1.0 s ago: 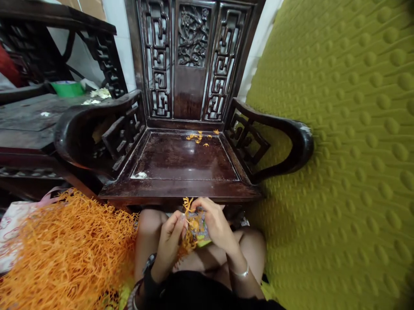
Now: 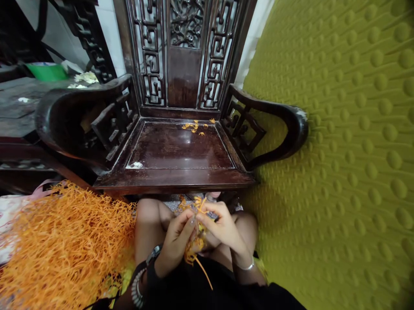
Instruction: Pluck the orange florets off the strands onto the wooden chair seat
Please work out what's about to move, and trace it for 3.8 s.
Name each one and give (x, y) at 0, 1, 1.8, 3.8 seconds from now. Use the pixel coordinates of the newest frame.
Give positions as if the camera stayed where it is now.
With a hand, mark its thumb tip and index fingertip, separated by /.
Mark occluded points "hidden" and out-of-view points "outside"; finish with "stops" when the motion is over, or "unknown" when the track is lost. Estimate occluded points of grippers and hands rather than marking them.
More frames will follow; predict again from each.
orange floret strand bunch: (195, 239) (187, 227) (197, 215) (183, 218)
small orange floret: (200, 204) (245, 164) hidden hidden
left hand: (196, 215)/(193, 232) (183, 203)/(182, 220) (194, 207)/(195, 198) (182, 206)/(181, 220)
right hand: (196, 214)/(202, 221) (235, 159)/(226, 156) (197, 192)/(200, 199) (216, 160)/(212, 153)

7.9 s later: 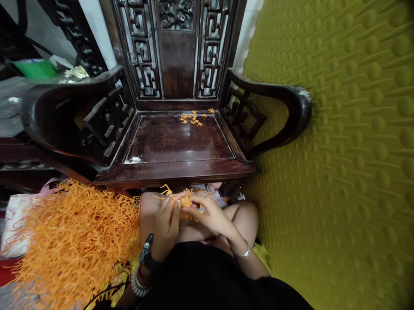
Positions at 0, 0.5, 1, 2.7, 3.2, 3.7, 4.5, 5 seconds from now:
orange floret strand bunch: (184, 204) (206, 237) (175, 198) (197, 239) (199, 240) (192, 233) (181, 222) (195, 208)
left hand: (178, 204)/(186, 194) (198, 227)/(194, 245) (161, 205)/(171, 209) (178, 210)/(173, 227) (167, 233)/(175, 251) unknown
right hand: (184, 208)/(186, 213) (206, 217)/(215, 227) (216, 151)/(220, 141) (186, 210)/(188, 219) (179, 210)/(183, 214) (218, 148)/(218, 136) (184, 199)/(190, 206) (197, 191)/(217, 205)

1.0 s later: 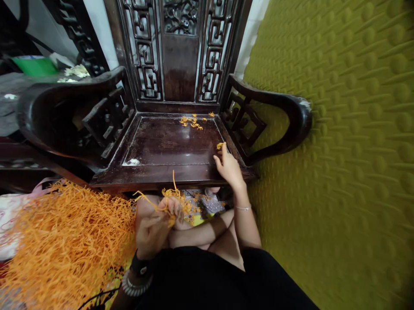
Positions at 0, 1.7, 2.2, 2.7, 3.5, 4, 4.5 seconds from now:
orange floret strand bunch: (173, 205) (196, 250) (197, 250) (190, 242) (179, 230) (194, 216) (222, 260)
left hand: (160, 212)/(169, 217) (176, 218)/(171, 235) (165, 242)/(171, 260) unknown
right hand: (216, 156)/(220, 147) (185, 219)/(186, 228) (178, 219)/(182, 222) (219, 155)/(219, 143) (183, 206)/(189, 213) (196, 199)/(217, 214) (244, 246)/(253, 258)

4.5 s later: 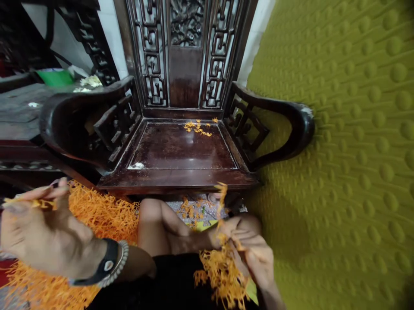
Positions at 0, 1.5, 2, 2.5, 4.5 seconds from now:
orange floret strand bunch: (222, 263) (229, 246) (240, 255) (252, 266) (313, 309)
small orange floret: (36, 204) (172, 133) stops
left hand: (76, 190)/(108, 187) (206, 227)/(194, 224) unknown
right hand: (243, 249)/(253, 263) (247, 212)/(245, 233) unknown

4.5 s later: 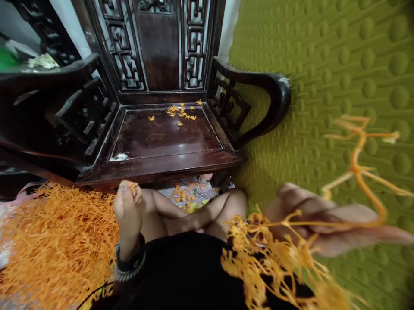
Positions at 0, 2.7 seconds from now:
orange floret strand bunch: (285, 254) (256, 212)
right hand: (404, 218)/(300, 215) (301, 181)/(276, 200)

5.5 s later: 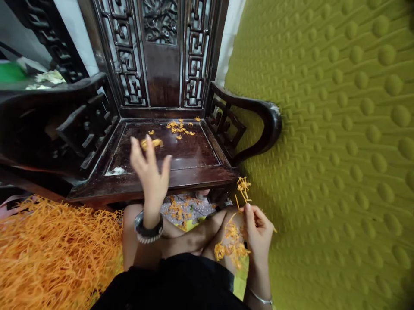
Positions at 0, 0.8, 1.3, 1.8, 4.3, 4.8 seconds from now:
orange floret strand bunch: (234, 237) (201, 245) (193, 251) (220, 243) (175, 215) (185, 203)
small orange floret: hidden (172, 200) (174, 179) (177, 151) stops
left hand: (172, 164)/(156, 142) (178, 193)/(186, 200) unknown
right hand: (245, 206)/(240, 213) (187, 217)/(191, 230) (189, 241)/(194, 259) (219, 210)/(217, 222) (188, 219)/(182, 224) (187, 210)/(188, 228)

